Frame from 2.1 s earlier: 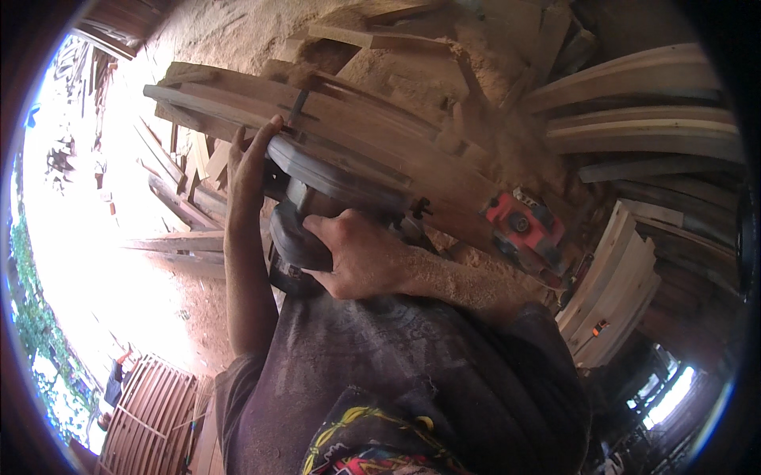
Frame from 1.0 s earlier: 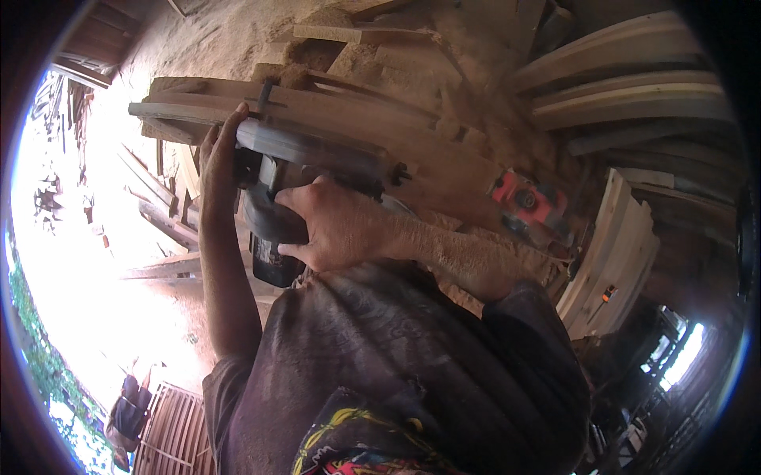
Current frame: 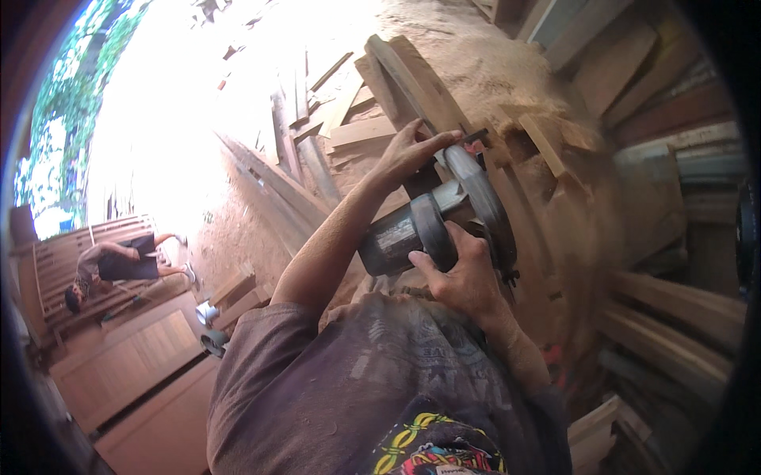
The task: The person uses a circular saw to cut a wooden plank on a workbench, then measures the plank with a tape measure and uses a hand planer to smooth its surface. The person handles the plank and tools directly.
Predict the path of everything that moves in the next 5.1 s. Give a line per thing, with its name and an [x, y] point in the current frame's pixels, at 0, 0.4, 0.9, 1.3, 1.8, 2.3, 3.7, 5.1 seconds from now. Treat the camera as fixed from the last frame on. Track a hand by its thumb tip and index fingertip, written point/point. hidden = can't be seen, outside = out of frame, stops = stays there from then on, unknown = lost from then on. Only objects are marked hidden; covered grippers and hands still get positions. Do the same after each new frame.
teal and silver circular saw with wooden guide fence: [442, 214] [444, 201] [446, 199] [442, 194] [433, 181] [425, 169] [407, 143] [386, 112]
left hand: [457, 137]/[434, 130] [431, 148]/[423, 121] [426, 152]/[417, 116] [418, 148]/[415, 111] [412, 136]/[405, 102] [407, 127]/[401, 96] [392, 111]/[389, 81] [377, 86]/[376, 57]
right hand: [417, 254]/[423, 236] [418, 242]/[425, 227] [417, 243]/[427, 233] [413, 238]/[424, 229] [401, 222]/[410, 209] [394, 208]/[404, 196] [375, 174]/[385, 162] [347, 127]/[358, 119]

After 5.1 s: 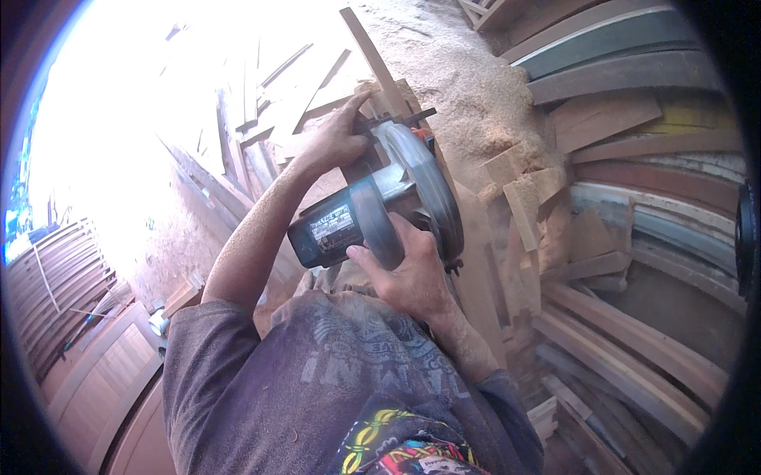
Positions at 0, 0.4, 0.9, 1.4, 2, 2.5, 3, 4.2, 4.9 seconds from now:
teal and silver circular saw with wooden guide fence: [384, 198] [374, 178] [356, 157] [339, 130] [326, 100] [319, 154] [308, 289] [491, 378] [490, 358]
left hand: [364, 139]/[363, 94] [360, 129]/[369, 100] [340, 106]/[358, 86] [332, 88]/[342, 68] [320, 65]/[329, 43] [269, 74]/[277, 22] [259, 248]/[234, 204] [373, 327]/[357, 295] [505, 397]/[517, 393]
right hand: [355, 248]/[365, 232] [343, 231]/[354, 211] [320, 201]/[332, 179] [304, 171]/[318, 150] [290, 134]/[303, 121] [301, 244]/[314, 204] [326, 358]/[318, 336] [485, 394]/[492, 383] [472, 360]/[483, 346]

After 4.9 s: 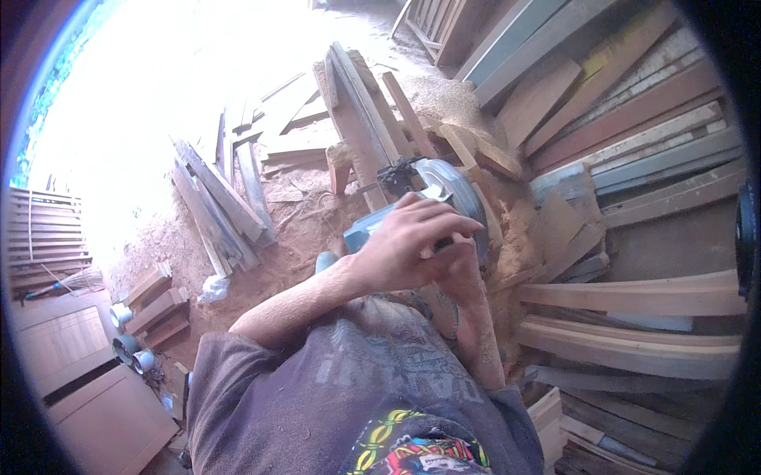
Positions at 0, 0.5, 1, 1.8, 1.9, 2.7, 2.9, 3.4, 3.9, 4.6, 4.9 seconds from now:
teal and silver circular saw with wooden guide fence: [430, 204] [450, 214] [442, 205] [435, 207] [437, 205] [408, 201] [406, 202] [399, 207] [390, 205] [408, 225] [403, 225]
left hand: [463, 249]/[474, 230] [460, 238]/[470, 227] [449, 245]/[469, 231] [456, 253]/[477, 229] [459, 253]/[482, 228] [447, 267]/[458, 269] [446, 273]/[466, 272] [438, 262]/[455, 262] [435, 266]/[456, 271] [443, 276]/[466, 271] [434, 268]/[462, 261]
right hand: [418, 242]/[428, 222] [477, 266]/[484, 249] [475, 241]/[474, 231] [420, 160]/[424, 165] [418, 160]/[423, 165] [476, 200]/[476, 200] [480, 262]/[483, 261] [465, 288]/[471, 283] [455, 290]/[463, 283] [452, 278]/[461, 268] [449, 275]/[460, 267]

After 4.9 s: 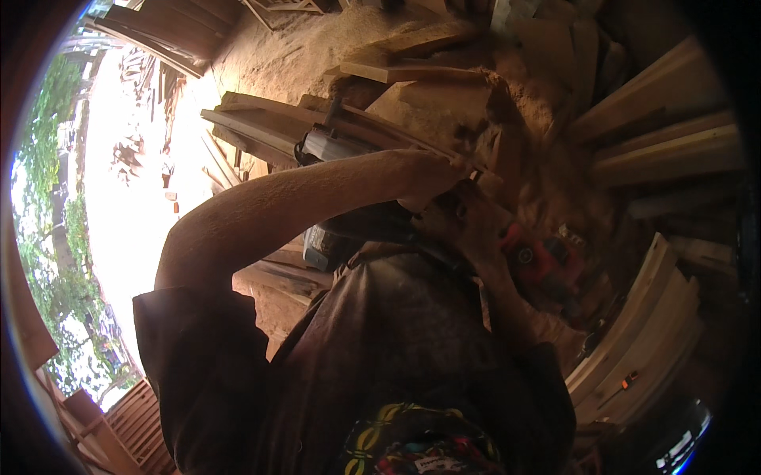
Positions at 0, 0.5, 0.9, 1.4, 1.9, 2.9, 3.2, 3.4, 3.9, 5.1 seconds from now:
teal and silver circular saw with wooden guide fence: [354, 196] [363, 180] [355, 175] [354, 172] [356, 176] [426, 253] [420, 259] [427, 263] [426, 270] [399, 267]
left hand: [419, 205]/[447, 173] [416, 196]/[441, 173] [418, 188]/[435, 173] [431, 198]/[448, 176] [427, 179]/[462, 159] [328, 237]/[311, 219] [513, 274]/[525, 234] [522, 271]/[530, 245] [459, 210]/[461, 176] [366, 183]/[352, 190]
right hand: [433, 204]/[444, 184] [443, 189]/[442, 187] [429, 209]/[442, 179] [442, 187]/[445, 172] [351, 232]/[356, 202] [430, 284]/[441, 263] [430, 307]/[439, 278] [429, 311]/[432, 278] [430, 311]/[434, 295] [402, 336]/[394, 301]

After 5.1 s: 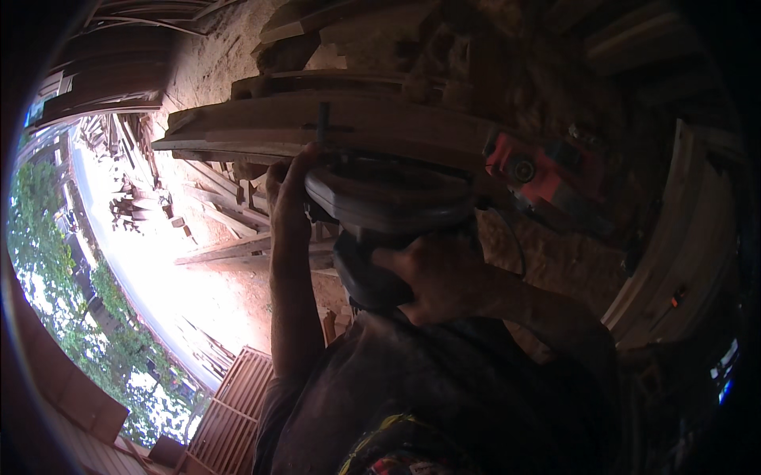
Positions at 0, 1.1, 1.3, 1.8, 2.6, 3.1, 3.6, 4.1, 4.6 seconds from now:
teal and silver circular saw with wooden guide fence: [375, 226] [325, 215] [321, 211] [301, 206] [260, 194] [246, 187] [225, 182] [210, 179] [195, 175]
left hand: [307, 146]/[305, 157] [259, 150]/[272, 151] [255, 151]/[269, 153] [246, 145]/[259, 149] [216, 141]/[234, 143] [208, 137]/[220, 154] [200, 135]/[213, 149] [188, 134]/[205, 143] [175, 133]/[191, 142]
right hand: [398, 304]/[379, 265] [352, 288]/[328, 253] [342, 287]/[326, 253] [314, 276]/[302, 245] [258, 256]/[257, 229] [251, 242]/[244, 218] [229, 231]/[224, 210] [212, 222]/[207, 203] [195, 215]/[192, 197]

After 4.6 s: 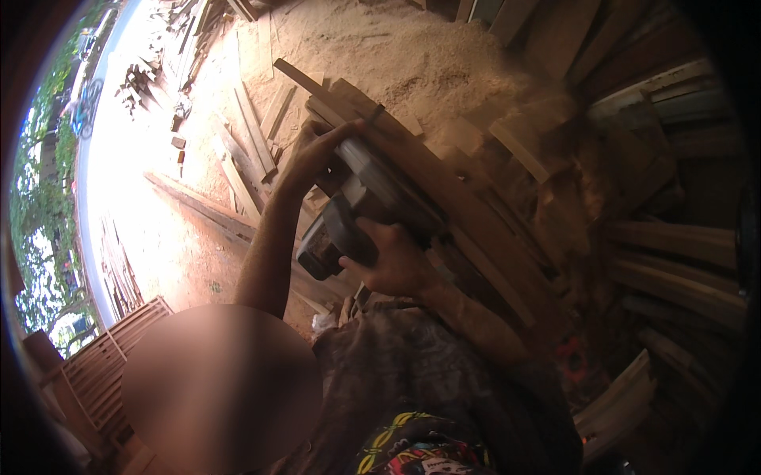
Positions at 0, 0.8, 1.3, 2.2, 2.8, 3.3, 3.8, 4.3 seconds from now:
teal and silver circular saw with wooden guide fence: [357, 204] [312, 165] [297, 149] [283, 129] [290, 205] [364, 349] [433, 351] [430, 350]
left hand: [357, 126]/[351, 143] [306, 94]/[307, 109] [294, 77]/[295, 99] [275, 65]/[279, 82] [209, 131]/[215, 125] [298, 336]/[300, 326] [390, 339]/[392, 337] [444, 378]/[430, 382]
right hand: [343, 261]/[347, 234] [288, 217]/[296, 191] [273, 198]/[280, 178] [254, 175]/[260, 157] [317, 280]/[295, 241] [391, 388]/[380, 373] [432, 385]/[428, 371] [430, 363]/[431, 349]

